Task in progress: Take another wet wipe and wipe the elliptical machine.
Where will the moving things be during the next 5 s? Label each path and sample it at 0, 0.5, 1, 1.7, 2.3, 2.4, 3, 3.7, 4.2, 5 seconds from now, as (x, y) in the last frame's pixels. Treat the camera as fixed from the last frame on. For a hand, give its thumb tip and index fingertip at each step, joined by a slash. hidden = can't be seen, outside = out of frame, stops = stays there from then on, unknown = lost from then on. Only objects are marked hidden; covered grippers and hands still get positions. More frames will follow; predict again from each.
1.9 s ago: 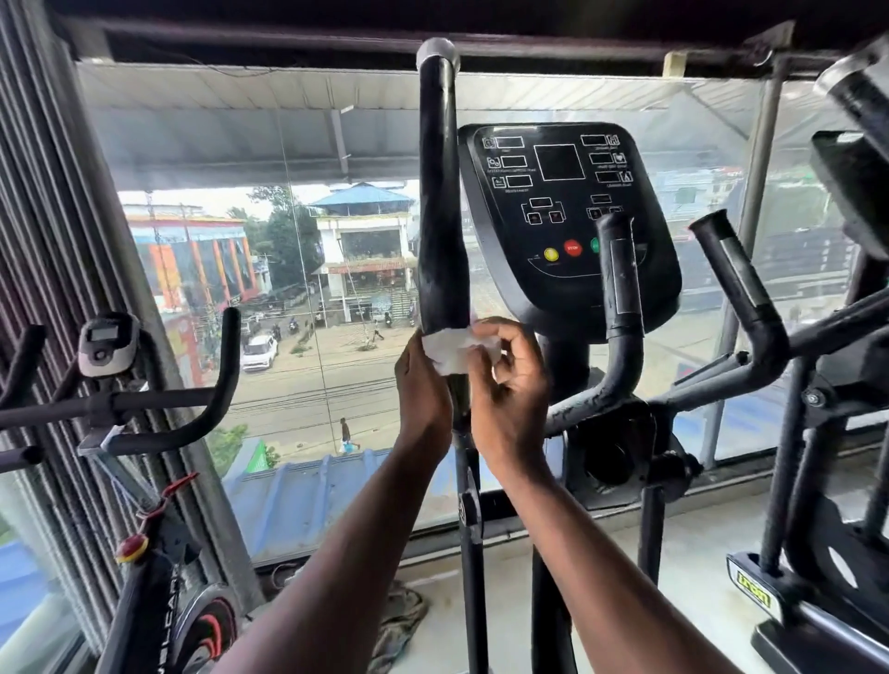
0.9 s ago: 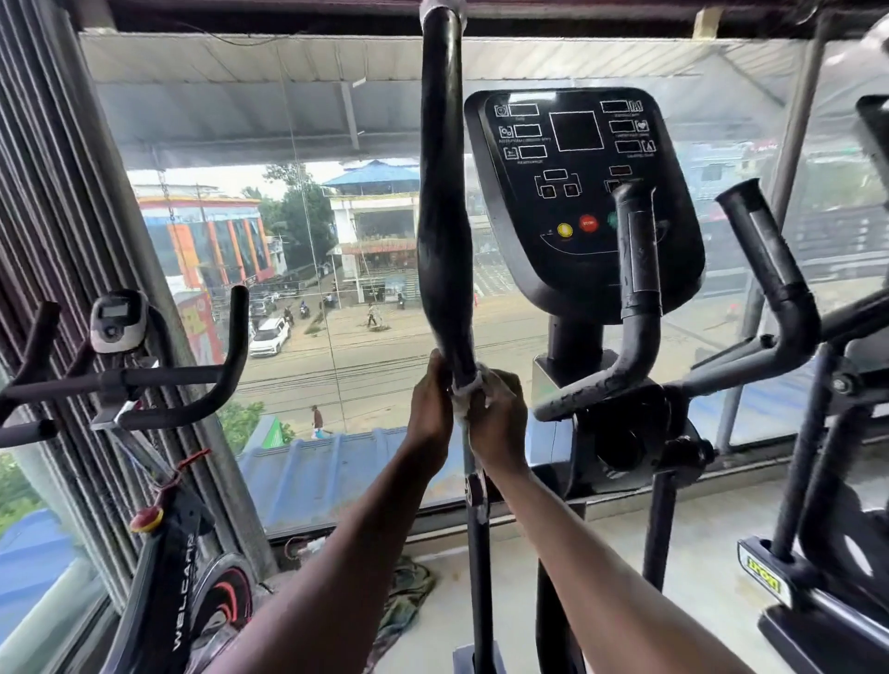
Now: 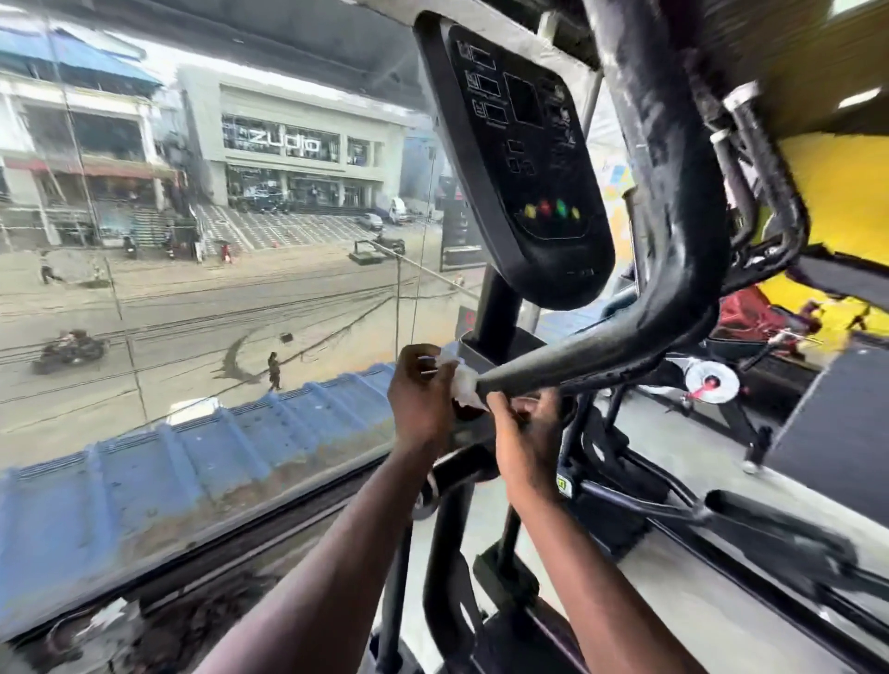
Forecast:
white wet wipe: (464, 384) (468, 360) (474, 331) (517, 362) (628, 307) (628, 316) (663, 154) hidden hidden (560, 8)
left hand: (451, 365)/(448, 361) (483, 358)/(513, 360) (458, 311)/(511, 311) (517, 320)/(508, 378) (562, 281)/(526, 352) (569, 273)/(555, 357) (553, 148)/(679, 200) (497, 75)/(618, 58) (496, 33)/(609, 17) outside
right hand: (492, 390)/(513, 377) (504, 393)/(502, 367) (460, 370)/(452, 343) (529, 381)/(540, 346) (661, 326)/(632, 289) (659, 352)/(625, 311) (710, 152)/(649, 126) (631, 182)/(638, 194) (643, 146)/(643, 150) (567, 18)/(592, 32)

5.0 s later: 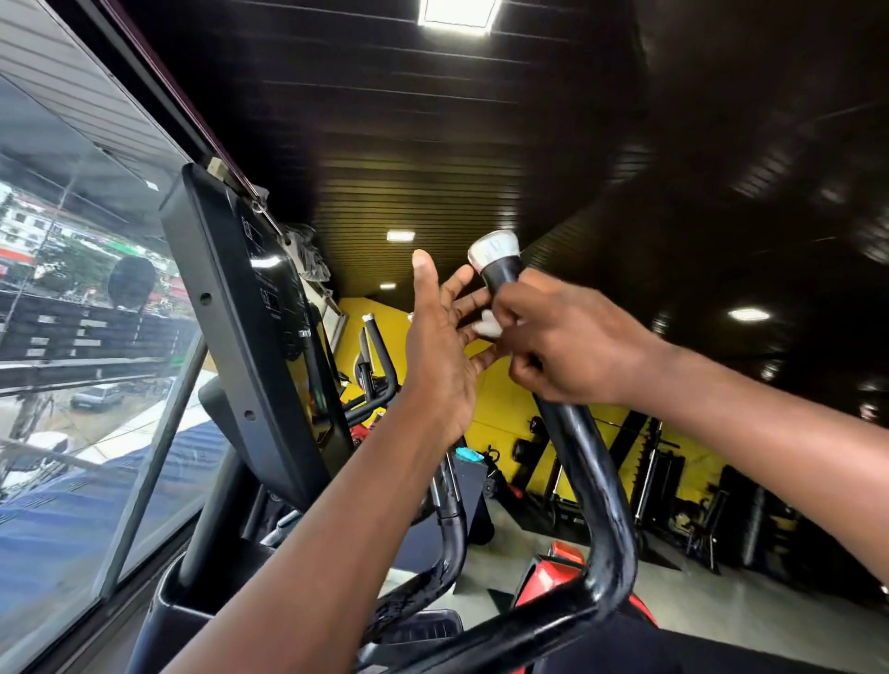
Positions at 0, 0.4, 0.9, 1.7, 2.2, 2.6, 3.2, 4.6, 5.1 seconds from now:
white wet wipe: (488, 325) (460, 256) (523, 242) (542, 293) (559, 341) (570, 381) (595, 506) (519, 479) outside
left hand: (421, 255)/(482, 266) (413, 244)/(473, 257) (419, 245)/(467, 259) (506, 312)/(496, 281) (525, 365)/(524, 315) (542, 379)/(533, 330) (609, 477)/(574, 453) (508, 482)/(512, 477) outside
right hand: (511, 346)/(508, 352) (481, 298)/(484, 293) (508, 250)/(496, 253) (525, 291)/(512, 276) (556, 342)/(546, 326) (567, 377)/(564, 361) (596, 519)/(599, 491) (516, 482)/(518, 477) outside

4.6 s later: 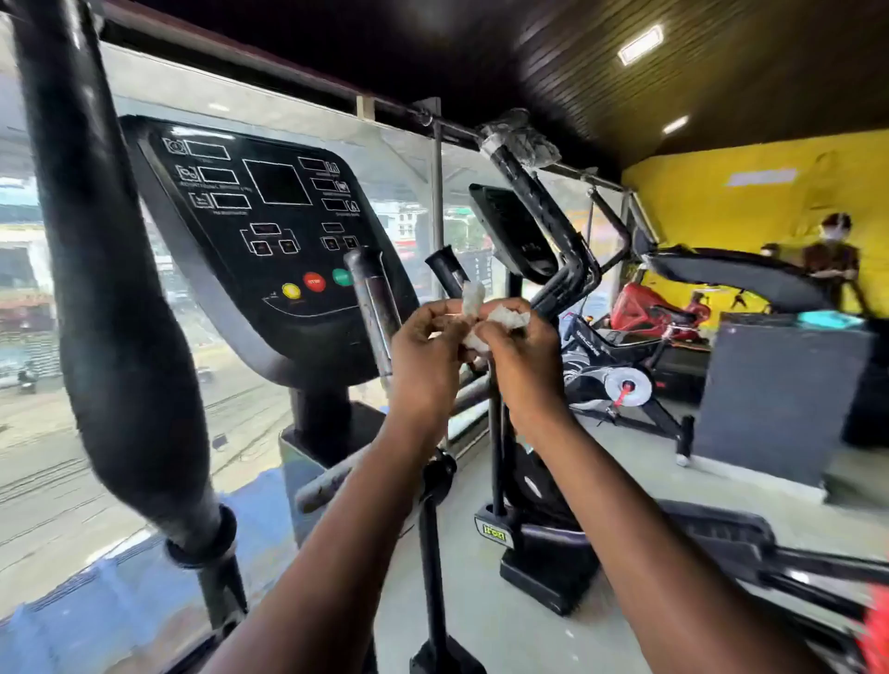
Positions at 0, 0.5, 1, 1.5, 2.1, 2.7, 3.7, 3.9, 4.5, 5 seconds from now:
white wet wipe: (486, 318) outside hidden hidden hidden hidden outside outside outside (681, 256)
left hand: (464, 324)/(471, 316) outside unknown
right hand: (471, 322)/(473, 314) outside unknown

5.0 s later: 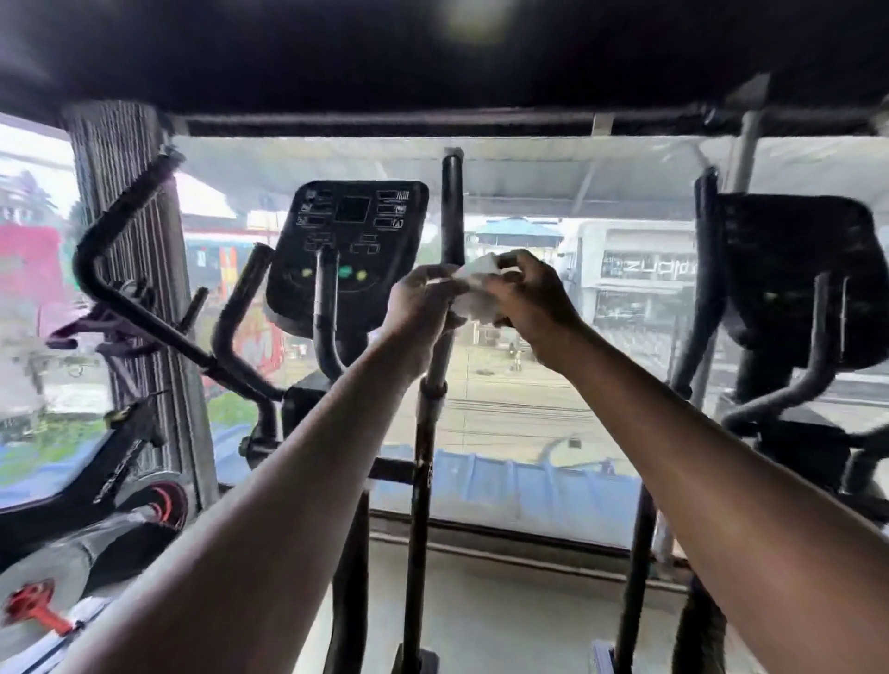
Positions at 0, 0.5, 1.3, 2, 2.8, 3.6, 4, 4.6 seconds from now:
white wet wipe: (478, 288) (467, 174) (449, 152) (445, 181) (448, 207) (454, 231) (457, 247) (448, 247)
left hand: (466, 287)/(461, 275) (438, 182)/(446, 185) (421, 157)/(447, 169) (416, 170)/(446, 183) (437, 209)/(448, 203) (442, 222)/(447, 221) (451, 247)/(459, 245) (436, 229)/(452, 234)
right hand: (472, 282)/(482, 274) (470, 177)/(462, 173) (457, 156)/(443, 149) (444, 184)/(433, 184) (454, 205)/(436, 201) (463, 246)/(447, 226) (465, 259)/(454, 236) (460, 243)/(449, 235)

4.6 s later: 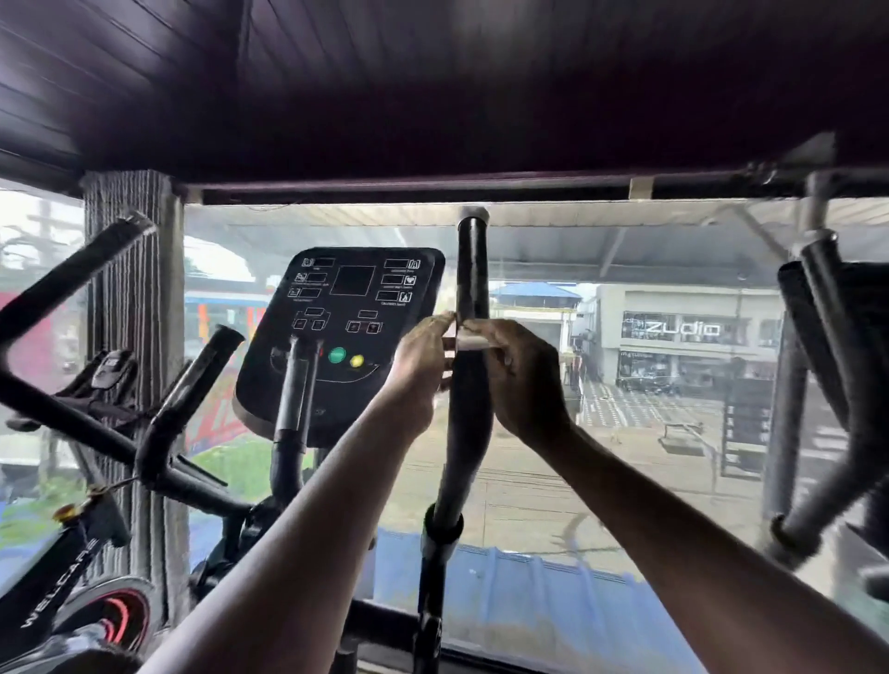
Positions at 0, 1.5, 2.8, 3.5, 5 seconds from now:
white wet wipe: (468, 342) (470, 354) (453, 461) (436, 494) (439, 532)
left hand: (451, 314)/(473, 321) (460, 305)/(471, 288) (440, 462)/(450, 437) (433, 492)/(443, 473) (425, 505)/(436, 503)
right hand: (486, 336)/(469, 323) (483, 340)/(463, 327) (450, 444)/(453, 427) (451, 454)/(452, 436) (435, 527)/(445, 533)

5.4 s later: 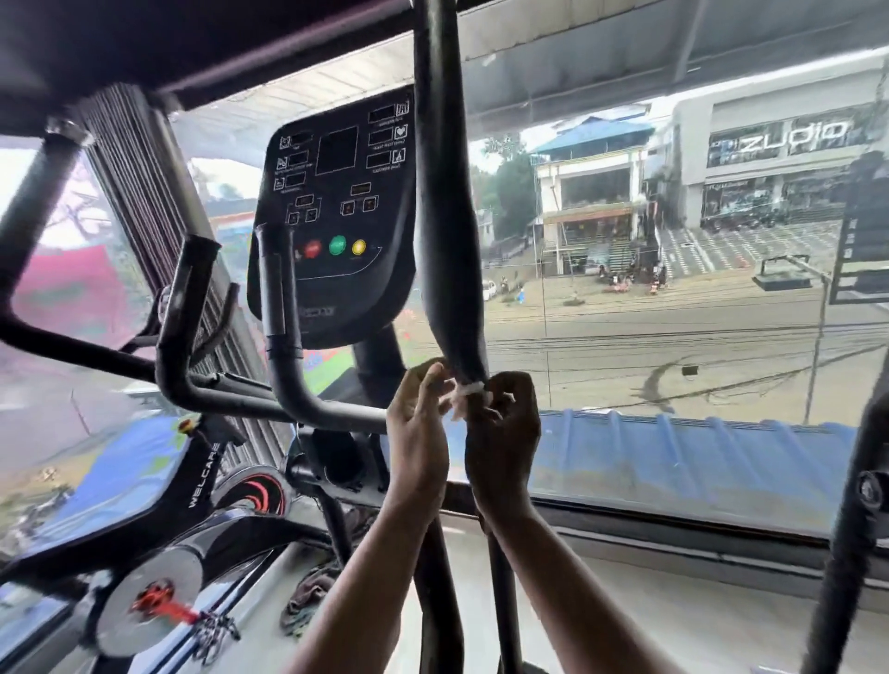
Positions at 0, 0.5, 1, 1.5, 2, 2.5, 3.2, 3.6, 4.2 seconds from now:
white wet wipe: (469, 397) (493, 350) (483, 329) (481, 357) (480, 351) (478, 345) (475, 242) (480, 239) (454, 84)
left hand: (438, 368)/(458, 365) (445, 348)/(469, 342) (450, 309)/(465, 303) (461, 252)/(466, 256) (453, 216)/(427, 193) (457, 215)/(453, 191) (457, 138)/(463, 171) (424, 119)/(436, 116) (424, 66)/(434, 37)
right hand: (469, 383)/(484, 390) (494, 341)/(491, 332) (485, 322)/(460, 315) (486, 350)/(463, 368) (474, 319)/(464, 352) (484, 345)/(466, 354) (468, 258)/(483, 252) (480, 251)/(495, 238) (463, 100)/(465, 91)

